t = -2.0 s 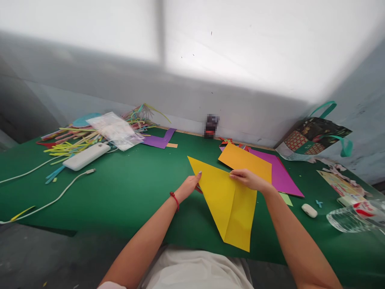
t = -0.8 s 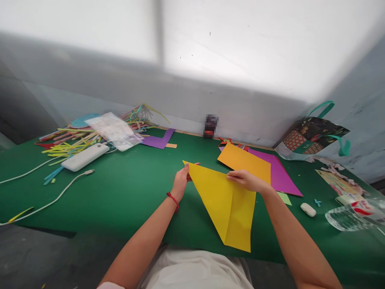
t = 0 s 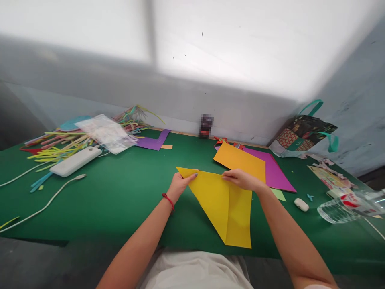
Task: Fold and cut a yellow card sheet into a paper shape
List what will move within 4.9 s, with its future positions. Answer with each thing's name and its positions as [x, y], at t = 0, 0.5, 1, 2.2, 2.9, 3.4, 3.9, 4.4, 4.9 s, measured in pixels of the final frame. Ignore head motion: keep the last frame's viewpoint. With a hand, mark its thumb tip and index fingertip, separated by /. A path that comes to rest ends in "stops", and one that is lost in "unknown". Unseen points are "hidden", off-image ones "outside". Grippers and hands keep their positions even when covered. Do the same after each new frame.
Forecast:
folded yellow card sheet: [221, 203] [219, 205] [219, 203] [210, 194] [211, 169] [210, 173] stops
left hand: [198, 174]/[198, 171] [197, 173]/[197, 170] [196, 172]/[196, 170] [201, 184]/[197, 188] [200, 175]/[198, 177] [197, 173]/[197, 177] [196, 171]/[197, 172] [193, 169]/[193, 171] [192, 169]/[192, 171]
right hand: [222, 177]/[225, 184] [221, 178]/[224, 185] [222, 181]/[228, 185] [207, 171]/[203, 170] [215, 173]/[216, 167] [214, 175]/[215, 168] stops

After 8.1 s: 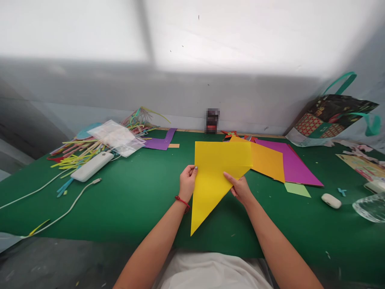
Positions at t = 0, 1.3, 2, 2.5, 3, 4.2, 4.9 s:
right hand: [224, 173]/[223, 174] [225, 173]/[224, 172] [224, 174]/[224, 175] [225, 173]/[225, 174] [233, 168]/[229, 168] [250, 163]/[234, 161] [252, 163]/[237, 158]

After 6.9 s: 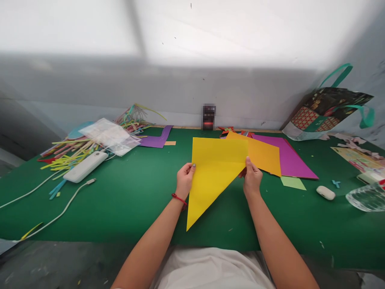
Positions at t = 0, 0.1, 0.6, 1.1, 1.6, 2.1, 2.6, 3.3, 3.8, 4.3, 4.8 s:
right hand: [247, 158]/[243, 172] [247, 158]/[243, 172] [250, 158]/[244, 171] [241, 161]/[227, 169] [249, 159]/[242, 173] [249, 158]/[244, 175] [240, 160]/[235, 177] [226, 167]/[223, 187] [218, 172]/[220, 193] [235, 161]/[235, 174] [245, 159]/[242, 171]

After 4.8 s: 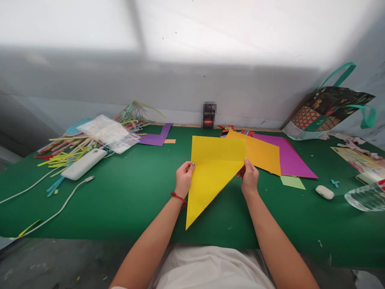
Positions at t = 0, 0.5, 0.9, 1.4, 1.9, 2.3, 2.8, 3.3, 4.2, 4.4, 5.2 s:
right hand: [245, 158]/[242, 170] [247, 157]/[242, 172] [250, 157]/[244, 174] [247, 157]/[240, 174] [223, 167]/[220, 184] [215, 174]/[216, 195] [207, 183]/[212, 196] [210, 178]/[214, 195] [220, 168]/[218, 184] [218, 170]/[216, 185] [210, 179]/[209, 194]

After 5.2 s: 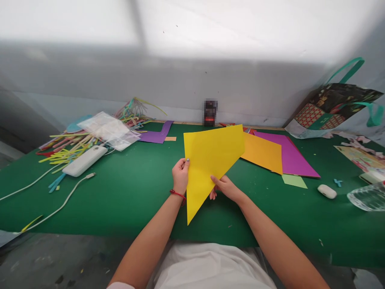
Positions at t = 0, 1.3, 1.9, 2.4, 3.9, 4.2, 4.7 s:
right hand: [211, 177]/[209, 192] [204, 186]/[208, 203] [207, 180]/[209, 202] [203, 188]/[210, 205] [203, 192]/[205, 201] [218, 167]/[217, 182] [232, 159]/[231, 172]

